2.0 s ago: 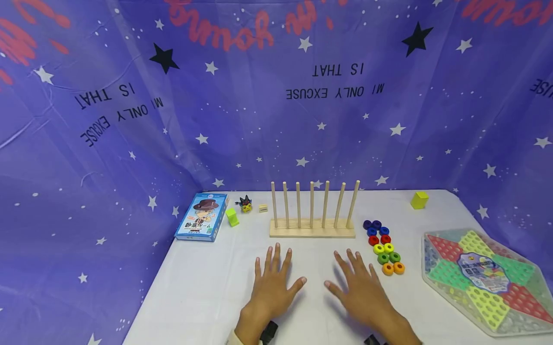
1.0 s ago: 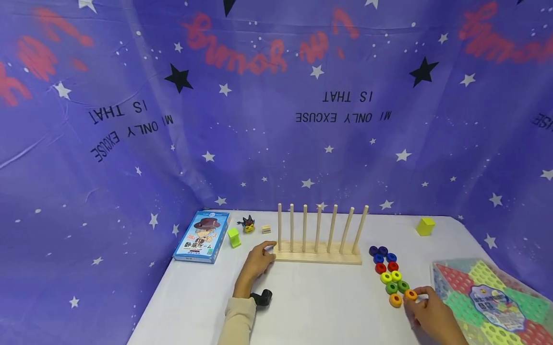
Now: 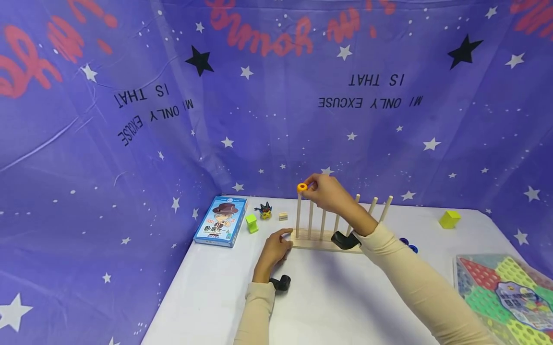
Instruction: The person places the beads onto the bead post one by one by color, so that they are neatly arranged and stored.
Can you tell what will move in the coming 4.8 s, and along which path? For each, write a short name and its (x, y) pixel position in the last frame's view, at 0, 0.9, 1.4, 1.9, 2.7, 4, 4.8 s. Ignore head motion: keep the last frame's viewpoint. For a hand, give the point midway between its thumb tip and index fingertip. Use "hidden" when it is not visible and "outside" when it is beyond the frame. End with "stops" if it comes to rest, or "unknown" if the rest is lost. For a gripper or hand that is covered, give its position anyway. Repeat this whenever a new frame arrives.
orange ring bead: (302, 188) (298, 234) stops
orange ring bead: (417, 291) (417, 291) (417, 289) (417, 288) (304, 186) (299, 229) (299, 229)
green ring bead: (424, 277) (424, 277) (424, 277) (424, 277) (424, 277) (424, 277) (421, 260)
right hand: (300, 191) (416, 227) (418, 289) (416, 287) (304, 189) (428, 252) (418, 257)

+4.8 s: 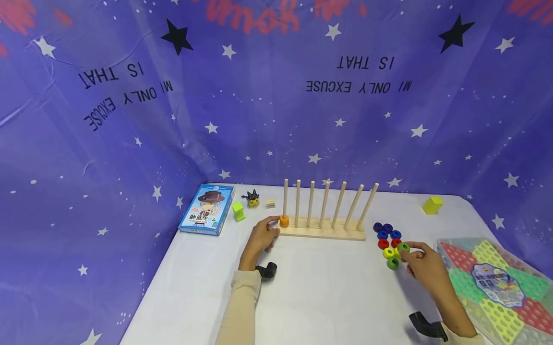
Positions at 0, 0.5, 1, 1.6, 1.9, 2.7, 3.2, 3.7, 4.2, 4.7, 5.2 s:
green ring bead: (404, 248) (332, 181) (300, 177) (297, 224) stops
green ring bead: (393, 264) (393, 264) (393, 264) (393, 264) (393, 264) (391, 255) (333, 184) (300, 178) (297, 219) stops
right hand: (402, 245) (330, 182) (295, 179) (360, 189) (400, 237) (389, 251) (330, 184) (295, 180) (342, 178) (407, 239) (400, 252)

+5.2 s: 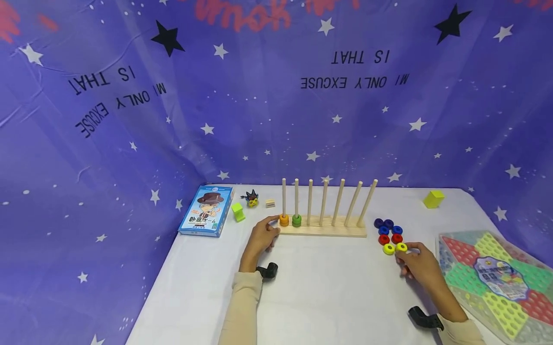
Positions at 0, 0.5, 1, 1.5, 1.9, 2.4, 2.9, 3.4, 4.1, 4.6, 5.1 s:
yellow ring bead: (401, 248) (392, 197) (318, 175) (311, 190) (308, 223) stops
yellow ring bead: (389, 249) (389, 249) (389, 249) (389, 249) (389, 249) (389, 249) (391, 249) (377, 192) (313, 178) (308, 219) (308, 219)
right hand: (401, 248) (390, 198) (316, 179) (309, 179) (351, 181) (398, 241) (389, 249) (372, 193) (309, 181) (339, 176) (407, 225)

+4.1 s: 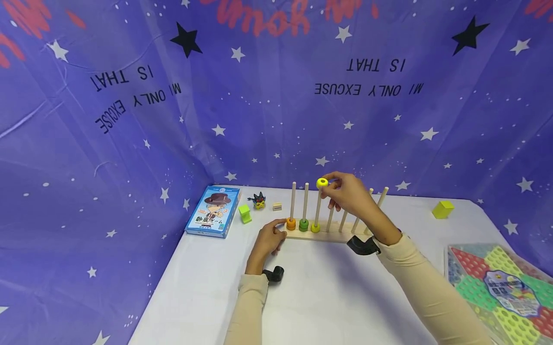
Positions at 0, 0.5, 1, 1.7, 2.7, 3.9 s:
yellow ring bead: (322, 183) (316, 223) stops
red ring bead: (405, 248) (405, 248) (405, 248) (403, 248) (341, 180) (329, 228)
right hand: (320, 185) (351, 181) (416, 234) (404, 247) (339, 182) (406, 235)

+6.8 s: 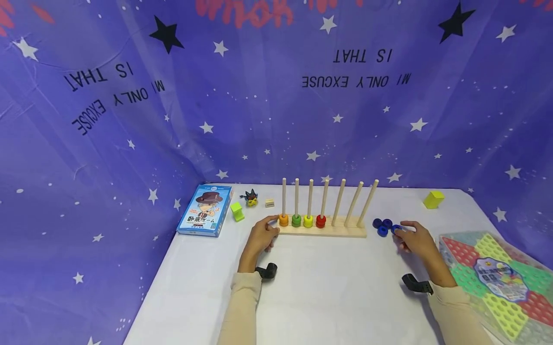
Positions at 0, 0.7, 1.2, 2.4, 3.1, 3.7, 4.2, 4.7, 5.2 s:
blue ring bead: (397, 228) (403, 219) (363, 178) (332, 224) stops
blue ring bead: (383, 231) (383, 231) (383, 231) (383, 231) (382, 231) (387, 218) (358, 175) (345, 176) (333, 219)
right hand: (399, 225) (401, 219) (360, 178) (382, 182) (383, 230) (388, 218) (358, 177) (344, 180) (365, 174)

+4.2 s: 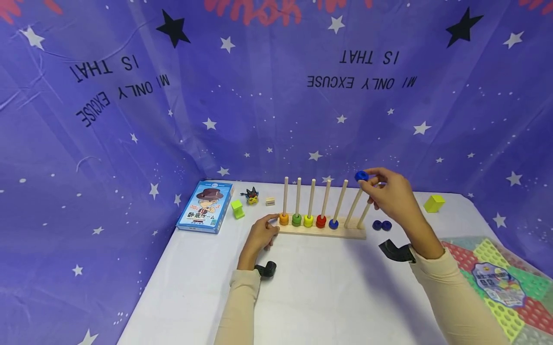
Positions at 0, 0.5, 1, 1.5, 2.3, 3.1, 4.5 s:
blue ring bead: (361, 176) (347, 177) (334, 219) stops
dark purple ring bead: (386, 226) (386, 226) (386, 226) (386, 226) (398, 201) (365, 181) (346, 225)
right hand: (361, 179) (346, 181) (369, 176) (390, 219) (397, 202) (363, 182) (375, 225)

